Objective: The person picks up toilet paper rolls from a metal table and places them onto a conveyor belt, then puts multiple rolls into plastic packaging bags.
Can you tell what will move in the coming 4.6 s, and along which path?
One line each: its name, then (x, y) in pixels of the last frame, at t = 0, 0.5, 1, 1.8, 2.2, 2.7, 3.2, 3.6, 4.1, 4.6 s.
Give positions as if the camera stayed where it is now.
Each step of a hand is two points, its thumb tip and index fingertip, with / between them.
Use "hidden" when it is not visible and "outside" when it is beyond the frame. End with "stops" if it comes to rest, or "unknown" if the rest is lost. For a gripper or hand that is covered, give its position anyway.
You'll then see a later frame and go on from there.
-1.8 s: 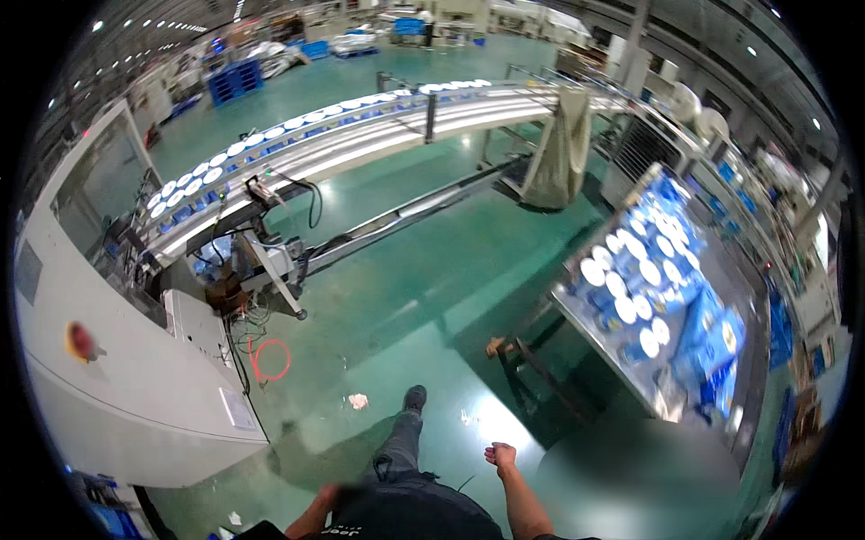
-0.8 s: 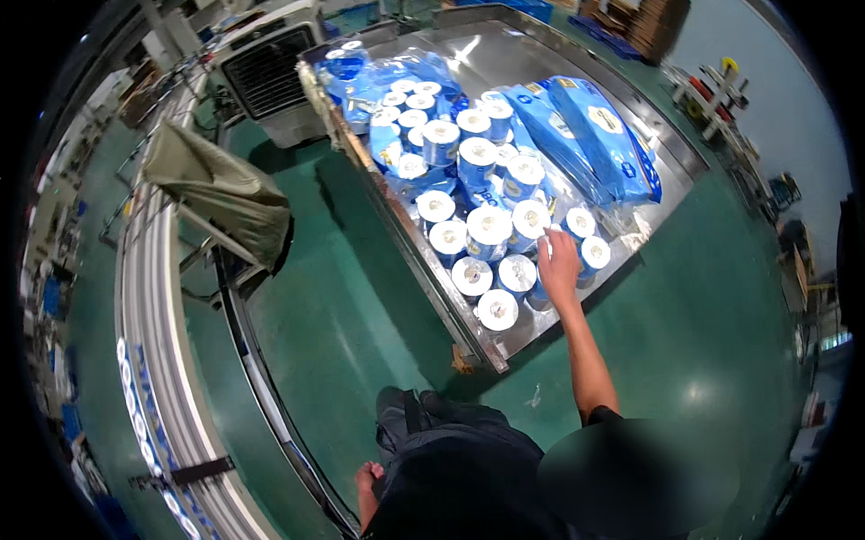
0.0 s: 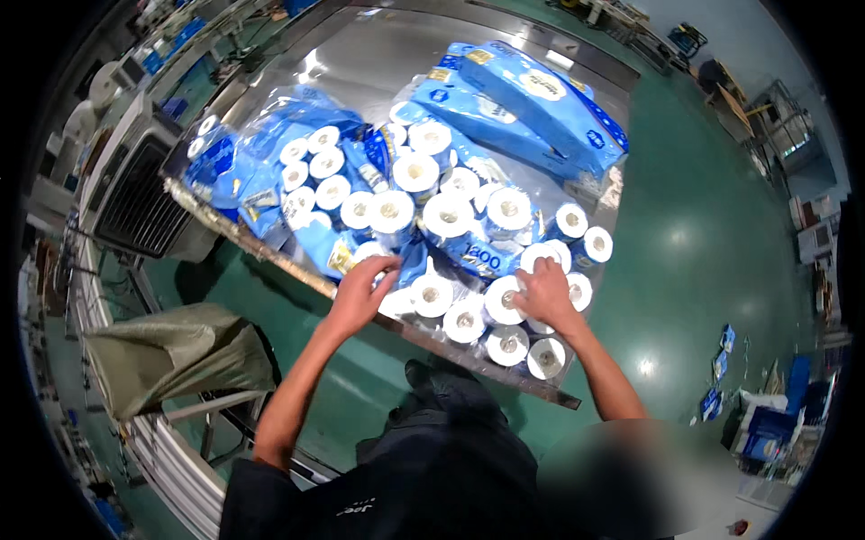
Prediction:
pair of blue-wrapped toilet rolls: (542, 267) (518, 330) (445, 400) outside outside outside outside outside outside hidden
pair of blue-wrapped toilet rolls: (477, 215) (478, 217) (483, 220) (485, 460) outside outside (392, 523) (400, 510) (425, 495) (465, 314)
left hand: (394, 276)/(396, 263) (461, 218)/(480, 229) (465, 220)/(482, 223) (483, 457)/(488, 466) outside outside (396, 521)/(390, 524) (399, 503)/(397, 509) (416, 482)/(426, 491) (451, 304)/(462, 305)
right hand: (518, 296)/(519, 274) (525, 354)/(545, 339) (433, 427)/(457, 432) outside (252, 537)/outside (251, 531)/(267, 535) outside outside/(225, 537) outside (386, 496)/(389, 496)

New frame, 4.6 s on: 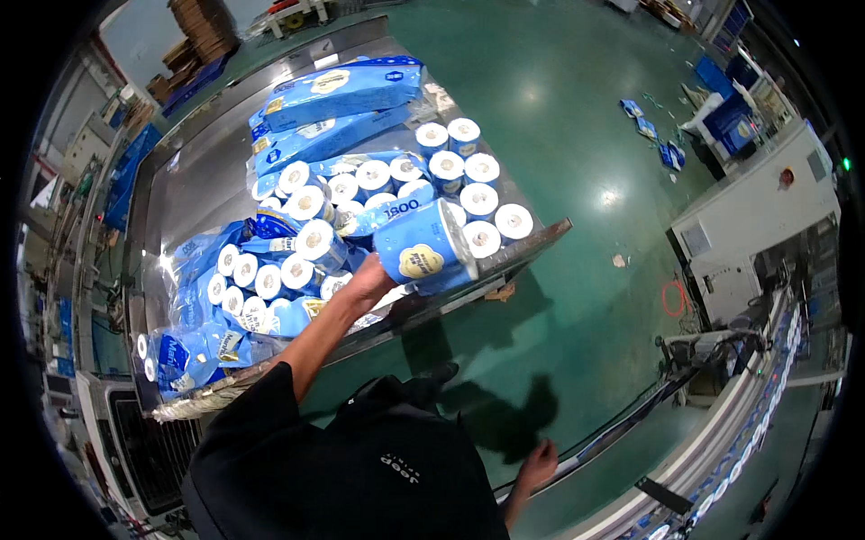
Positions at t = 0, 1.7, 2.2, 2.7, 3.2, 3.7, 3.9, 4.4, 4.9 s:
pair of blue-wrapped toilet rolls: (426, 248) (369, 185) stops
pair of blue-wrapped toilet rolls: (497, 231) (495, 241) (530, 225) (521, 345) (557, 451) outside outside outside outside
pair of blue-wrapped toilet rolls: (420, 268) (420, 268) (422, 264) (418, 269) (449, 243) outside outside outside outside
left hand: (407, 248)/(417, 245) (383, 279)/(380, 262) (404, 284)/(420, 283) (403, 283)/(414, 280) (417, 232)/(430, 213) outside outside outside (562, 497)/(562, 491)
right hand: (545, 441)/(547, 440) (488, 246)/(496, 236) (548, 243)/(563, 224) (528, 368)/(533, 364) (545, 472)/(547, 467) outside outside outside outside

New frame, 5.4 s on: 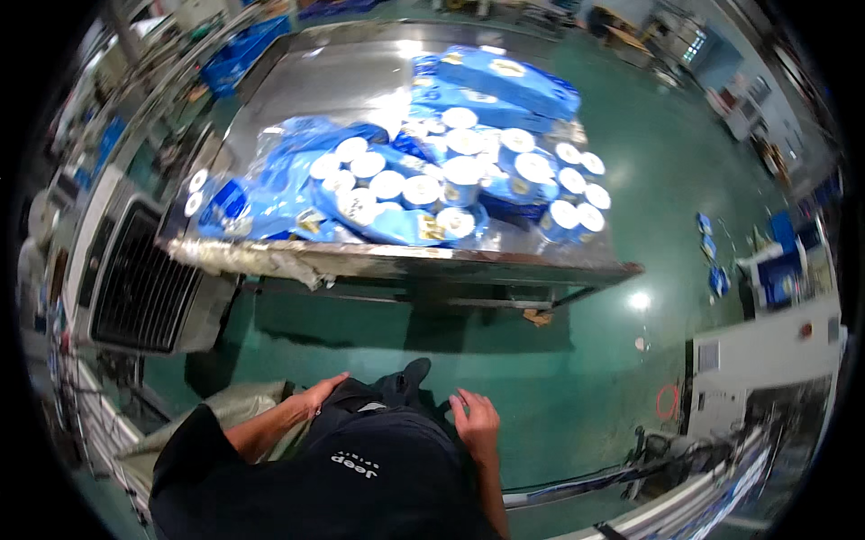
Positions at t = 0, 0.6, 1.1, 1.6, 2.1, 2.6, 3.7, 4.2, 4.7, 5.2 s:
pair of blue-wrapped toilet rolls: (333, 175) (333, 175) (333, 175) (343, 181) (344, 186) (335, 180) (560, 538) outside outside hidden
pair of blue-wrapped toilet rolls: (359, 158) (359, 158) (359, 158) (365, 157) (365, 161) (360, 134) outside outside outside hidden
left hand: (345, 373)/(358, 391) (329, 361)/(335, 378) (337, 188)/(336, 174) (355, 193)/(355, 187) (357, 202)/(355, 196) (350, 202)/(346, 194) (563, 499)/(580, 499) outside (509, 484)/(516, 485) (358, 202)/(353, 188)
right hand: (454, 402)/(460, 393) (397, 254)/(402, 245) (378, 242)/(387, 248) (374, 178)/(357, 169) (369, 174)/(368, 170) (373, 154)/(367, 148) outside outside outside (443, 254)/(444, 248)

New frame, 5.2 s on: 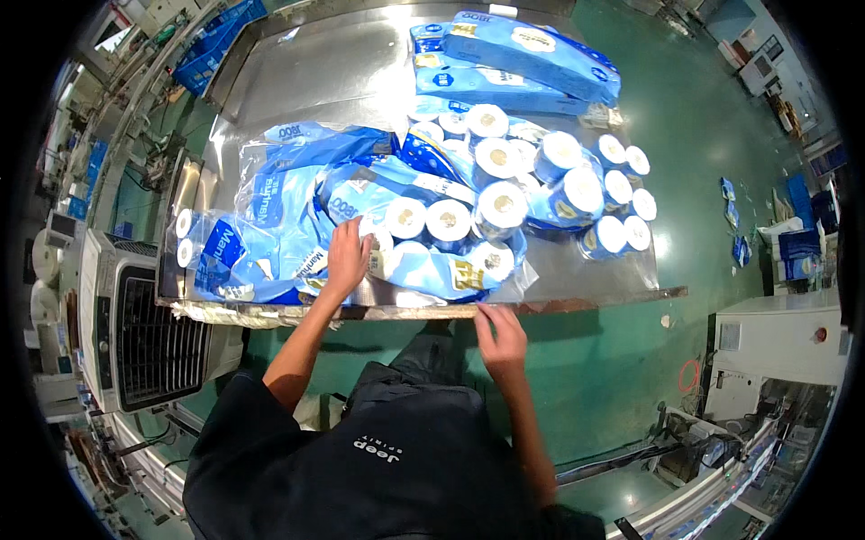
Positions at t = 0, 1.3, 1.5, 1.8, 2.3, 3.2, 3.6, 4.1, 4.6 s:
pair of blue-wrapped toilet rolls: hidden (397, 217) (372, 202) (450, 325) (602, 539) outside outside hidden hidden
pair of blue-wrapped toilet rolls: (427, 220) (420, 240) (419, 223) (447, 210) outside outside outside hidden hidden
left hand: (369, 239)/(360, 222) (376, 247)/(384, 237) (349, 219)/(361, 201) (289, 174)/(273, 153) (581, 489)/(606, 489) outside (525, 443)/(535, 438) (427, 222)/(429, 211) (492, 207)/(510, 189)
right hand: (482, 317)/(483, 308) (405, 258)/(413, 250) (398, 228)/(410, 214) (420, 215)/(437, 188) outside outside (520, 521)/(524, 517) (518, 298)/(522, 291) (500, 218)/(514, 216)

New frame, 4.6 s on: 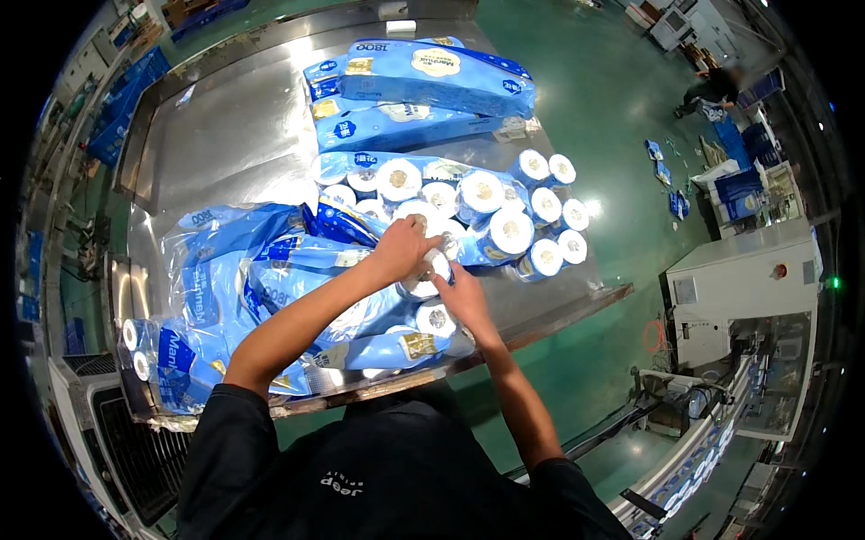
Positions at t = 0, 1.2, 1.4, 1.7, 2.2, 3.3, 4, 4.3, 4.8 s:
pair of blue-wrapped toilet rolls: hidden (320, 331) (302, 325) (285, 284) (573, 496) outside hidden hidden hidden
pair of blue-wrapped toilet rolls: (422, 247) (409, 297) (405, 291) (460, 335) outside outside hidden hidden hidden
blue-wrapped toilet roll: hidden hidden hidden hidden hidden hidden (382, 345) (393, 346) (356, 326)
opened blue plastic packaging bag: (358, 308) (358, 308) (358, 308) (358, 308) (358, 308) (358, 308) (367, 315) (369, 317) (375, 315)
left hand: (423, 267)/(438, 243) (331, 345)/(326, 328) (306, 339)/(299, 318) (263, 299)/(250, 279) (574, 505)/(594, 498) (557, 520)/(569, 514) (367, 370)/(357, 355) (391, 368)/(387, 320) (353, 322)/(342, 304)
right hand: (434, 277)/(448, 267) (415, 313)/(413, 298) (409, 307)/(407, 286) (483, 344)/(484, 329) outside outside (427, 331)/(423, 316) (423, 346)/(416, 328) (467, 230)/(465, 215)

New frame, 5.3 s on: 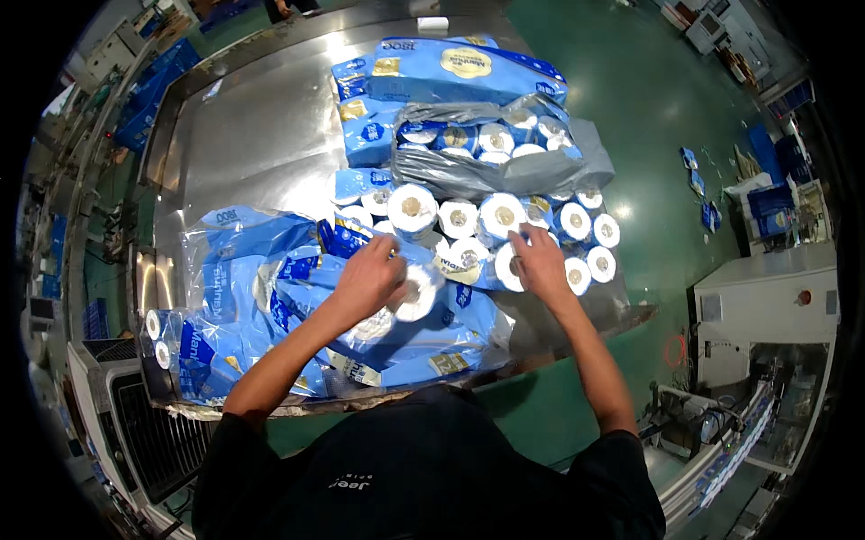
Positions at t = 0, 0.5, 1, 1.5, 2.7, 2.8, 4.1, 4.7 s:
pair of blue-wrapped toilet rolls: (510, 242) (512, 238) (567, 383) outside hidden hidden hidden hidden
blue-wrapped toilet roll: (409, 293) (434, 249) (507, 316) (586, 498) outside outside hidden hidden
blue-wrapped toilet roll: (412, 211) (418, 204) (502, 258) (625, 495) outside outside hidden hidden
pair of blue-wrapped toilet rolls: hidden hidden hidden hidden (574, 253) (574, 253) (574, 253) (551, 252)
left hand: (402, 288)/(398, 269) (433, 250)/(430, 233) (501, 318)/(514, 289) (604, 494)/(621, 488) (583, 513)/(597, 512) (584, 495)/(598, 491) (504, 309)/(510, 289) (551, 270)/(559, 250)
right hand: (522, 261)/(512, 237) (517, 257)/(502, 240) (576, 396)/(581, 380) outside outside outside (597, 248)/(583, 235) (587, 279)/(583, 266)

